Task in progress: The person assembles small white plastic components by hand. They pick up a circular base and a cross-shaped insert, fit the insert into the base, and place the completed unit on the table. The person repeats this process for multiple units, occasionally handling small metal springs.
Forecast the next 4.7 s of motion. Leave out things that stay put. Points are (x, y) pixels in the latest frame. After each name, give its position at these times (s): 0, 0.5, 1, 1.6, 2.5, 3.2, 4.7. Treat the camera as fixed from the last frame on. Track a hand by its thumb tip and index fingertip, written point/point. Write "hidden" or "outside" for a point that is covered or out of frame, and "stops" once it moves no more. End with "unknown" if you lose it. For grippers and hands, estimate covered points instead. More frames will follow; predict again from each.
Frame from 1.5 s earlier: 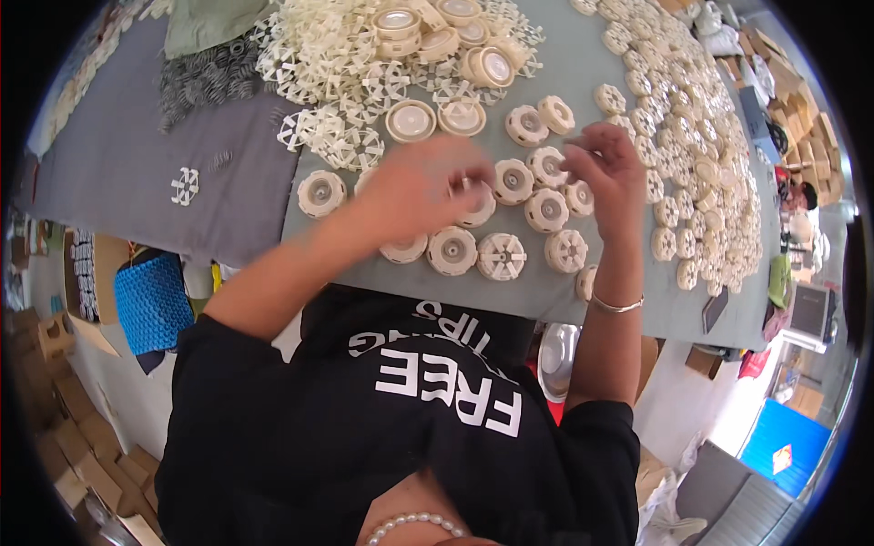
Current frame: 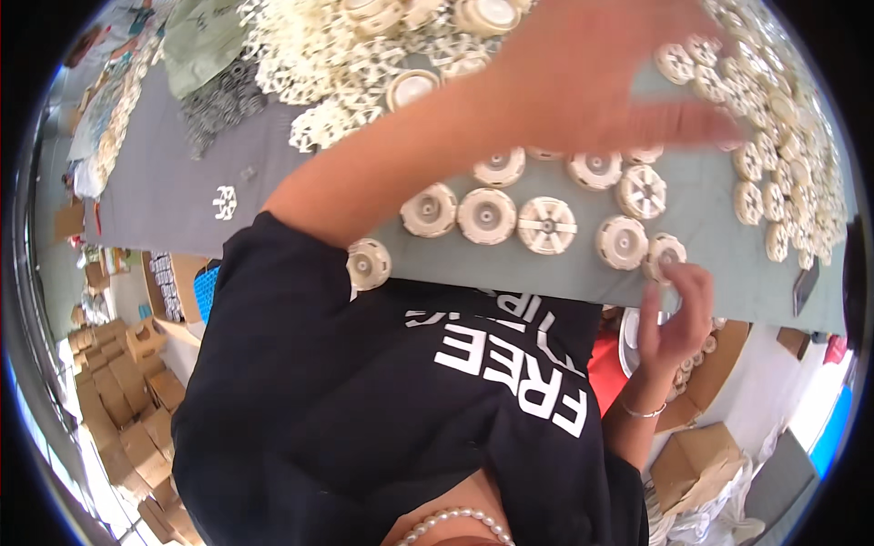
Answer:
small metal spring: (247, 175) (247, 175) (247, 175) (252, 173) (601, 307) (597, 215) hidden
small metal spring: hidden (368, 223) (383, 207) (465, 238) (614, 306) (666, 142) hidden
right hand: (637, 287)/(648, 262) (377, 277)/(350, 256) (404, 220)/(380, 202) (354, 236)/(341, 223) (600, 318)/(612, 315) (667, 146)/(669, 141) (631, 260)/(639, 240)

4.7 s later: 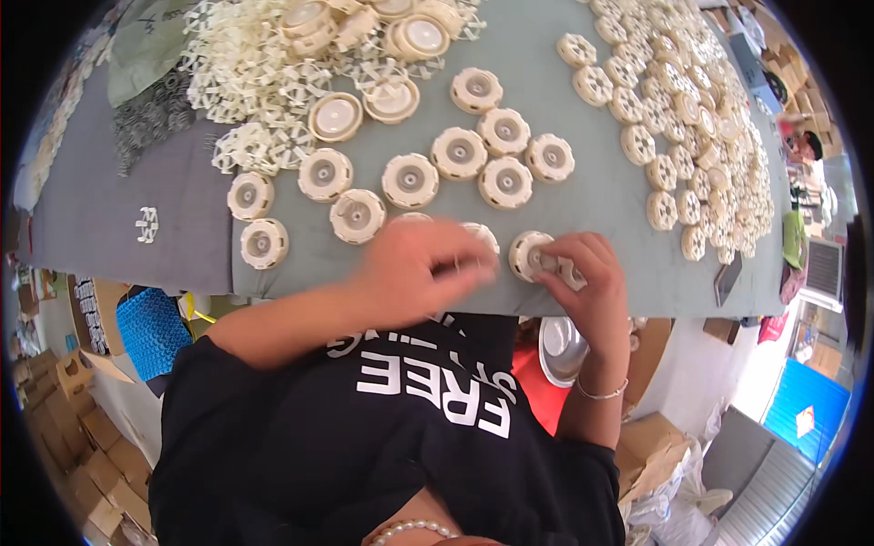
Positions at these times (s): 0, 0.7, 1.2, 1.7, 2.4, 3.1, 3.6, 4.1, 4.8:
cream circular base: (531, 255) (531, 255) (531, 255) (531, 255) (527, 245) (521, 231) (527, 235) (527, 235) (529, 251)
cream circular base: (574, 270) (574, 270) (574, 270) (574, 270) (574, 270) (562, 284) (562, 282) (563, 281) hidden
white spoked insert: hidden hidden hidden hidden (642, 186) (605, 262) (567, 287) (560, 279) hidden
left hand: (472, 260)/(479, 248) (418, 50)/(415, 29) (381, 51)/(369, 62) (448, 143)/(452, 106) (542, 299)/(566, 257) (530, 307)/(560, 251) (539, 309)/(559, 251) (517, 316)/(542, 286) (489, 275)/(518, 236)
right hand: (545, 273)/(553, 254) (540, 122)/(543, 107) (474, 24)/outside (446, 35)/outside (627, 193)/(643, 147) (591, 284)/(618, 263) (568, 317)/(584, 272) (549, 307)/(567, 262) (605, 194)/(616, 181)

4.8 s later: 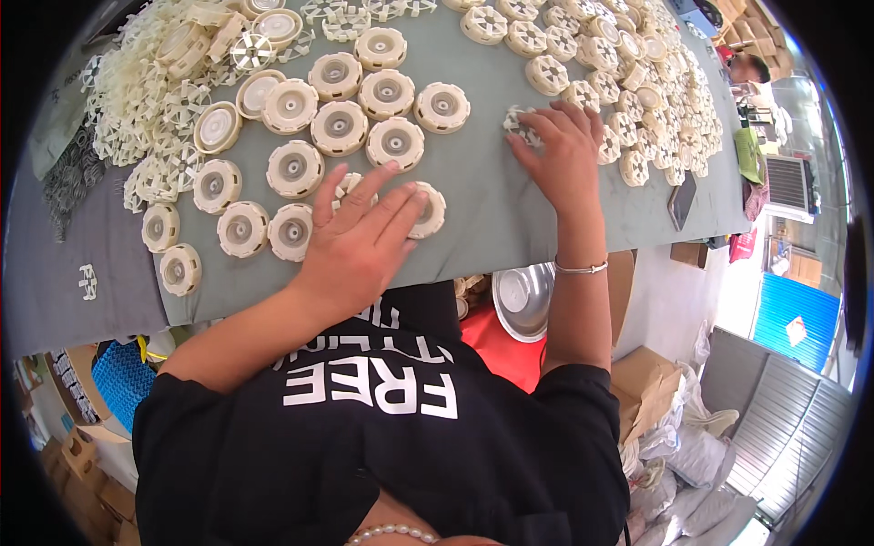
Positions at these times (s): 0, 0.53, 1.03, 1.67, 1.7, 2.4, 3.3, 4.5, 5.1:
cream circular base: (422, 209) (429, 221) (431, 223) (435, 223) (438, 222) hidden hidden hidden hidden
cream circular base: (395, 143) (395, 143) (395, 143) (395, 143) (395, 143) (424, 174) (436, 217) hidden hidden
cream circular base: (441, 106) (441, 106) (441, 106) (441, 106) (441, 106) (441, 106) (441, 106) (459, 188) (455, 223)
white spoked insert: (520, 124) (496, 192) (478, 223) (443, 220) (444, 219) hidden hidden hidden hidden
white spoked insert: (559, 144) (559, 144) (559, 144) (559, 144) (559, 144) (523, 190) (443, 217) hidden hidden
white spoked insert: hidden hidden hidden hidden hidden (547, 149) (547, 149) (515, 191) (504, 212)
left hand: (403, 245)/(420, 197) (423, 256)/(440, 195) (438, 252)/(441, 196) (430, 226)/(438, 188) (431, 226)/(438, 188) (419, 215)/(436, 160) (429, 226)/(429, 183) (433, 212)/(458, 158) (448, 236)/(446, 191)
right hand: (517, 133)/(527, 117) (493, 205)/(508, 167) (473, 254)/(490, 199) (442, 251)/(459, 202) (442, 251)/(459, 202) (520, 189)/(526, 175) (443, 248)/(460, 200) (526, 202)/(528, 178) (494, 240)/(518, 186)

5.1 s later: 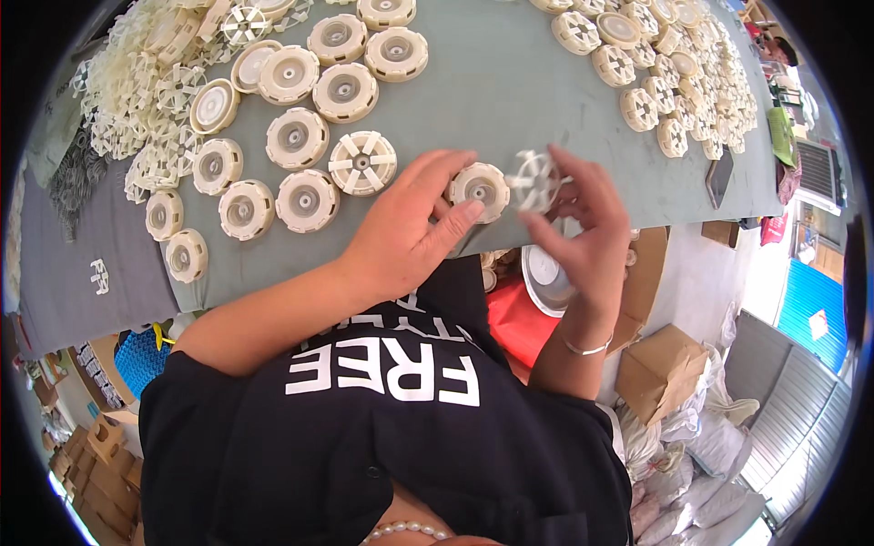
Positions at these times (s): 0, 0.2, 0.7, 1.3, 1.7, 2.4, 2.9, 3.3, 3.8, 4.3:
cream circular base: (479, 192) (476, 193) (475, 194) (473, 198) (452, 261) (330, 361) hidden hidden hidden hidden
white spoked insert: (534, 180) (491, 199) (479, 195) (475, 196) (459, 257) (352, 330) hidden hidden hidden hidden
left hand: (472, 207)/(469, 158) (464, 204)/(464, 161) (464, 197)/(472, 161) (465, 209)/(475, 155) (449, 268)/(477, 195) (329, 410)/(335, 272) (296, 285)/(299, 268) (424, 210)/(444, 181) (419, 233)/(429, 208) (432, 211)/(426, 186)
right hand: (523, 211)/(550, 152) (478, 233)/(510, 173) (465, 225)/(494, 173) (462, 227)/(495, 170) (430, 280)/(492, 236) (356, 358)/(338, 292) (504, 24)/(510, 22) outside outside outside

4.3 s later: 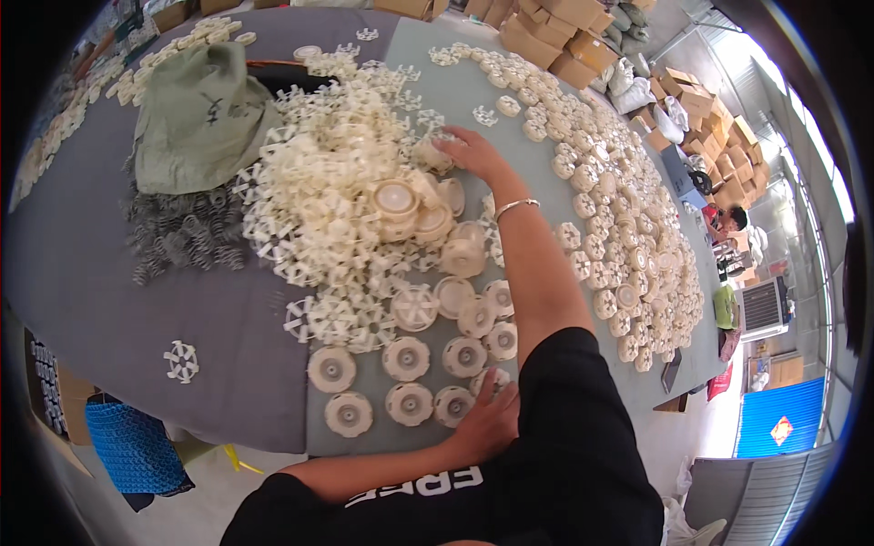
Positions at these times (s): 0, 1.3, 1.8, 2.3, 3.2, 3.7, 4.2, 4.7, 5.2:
cream circular base: (503, 340) (527, 352) (494, 422) (492, 417) (488, 415) (584, 265) hidden hidden hidden
cream circular base: (453, 405) (453, 405) (453, 405) (453, 405) (453, 405) (453, 405) (401, 413) (458, 418) (458, 418)
cream base with fitted insert: (489, 384) (489, 384) (489, 384) (489, 384) (489, 384) (489, 384) (579, 294) hidden hidden
white spoked insert: hidden hidden (532, 401) (545, 394) (490, 416) (585, 273) hidden hidden hidden
white spoked insert: hidden hidden (534, 403) (546, 397) (547, 394) (547, 394) (547, 394) (537, 396) (471, 430)
left hand: (516, 417)/(515, 401) (527, 394)/(542, 363) (489, 443)/(513, 400) (481, 438)/(502, 395) (480, 427)/(484, 389) (456, 421)/(465, 402) (416, 427)/(410, 399) (459, 443)/(466, 403) (454, 433)/(450, 400)
right hand: (438, 137)/(448, 132) (576, 332)/(581, 315) (530, 409)/(543, 376) (547, 411)/(554, 375) (497, 436)/(498, 399) (581, 335)/(602, 312) (571, 332)/(604, 296) (537, 406)/(542, 372) (479, 436)/(474, 401)

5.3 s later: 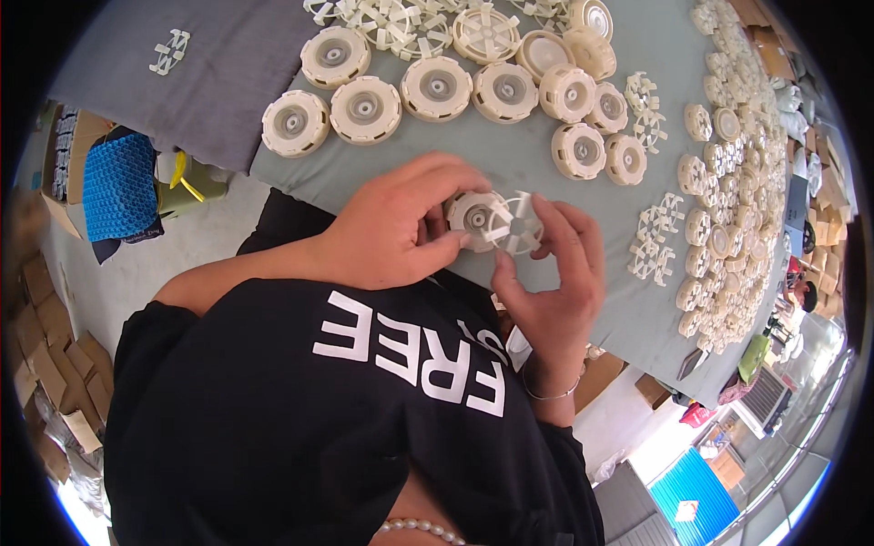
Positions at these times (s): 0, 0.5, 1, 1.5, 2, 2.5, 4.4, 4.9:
cream circular base: (579, 150) (579, 150) (579, 150) (590, 155) (503, 220) (503, 220) (687, 235) hidden
cream circular base: (505, 93) (505, 93) (505, 93) (505, 93) (505, 93) (505, 93) (507, 91) (504, 183)
white spoked insert: (512, 222) (488, 225) (477, 212) hidden hidden hidden hidden hidden
white spoked insert: hidden hidden hidden hidden (629, 225) (631, 271) (686, 235) hidden
white spoked insert: hidden hidden hidden hidden (608, 223) (608, 223) (608, 223) (585, 198)
white spoked insert: hidden hidden hidden (648, 264) (601, 250) (582, 261) stops
white spoked insert: (486, 31) (486, 31) (486, 31) (486, 31) (486, 31) (486, 31) (486, 31) (526, 125)
left hand: (458, 232)/(484, 192) (458, 235)/(487, 186) (450, 214)/(493, 161) (563, 194)/(603, 149) (481, 252)/(531, 200) (480, 249)/(527, 201) (496, 150)/(520, 95) (477, 217)/(516, 157)
right hand: (505, 258)/(534, 201) (485, 262)/(513, 203) (466, 242)/(496, 182) (631, 256)/(656, 242) (581, 268)/(621, 237) (657, 272)/(655, 269) (609, 247)/(655, 226) (570, 206)/(581, 184)

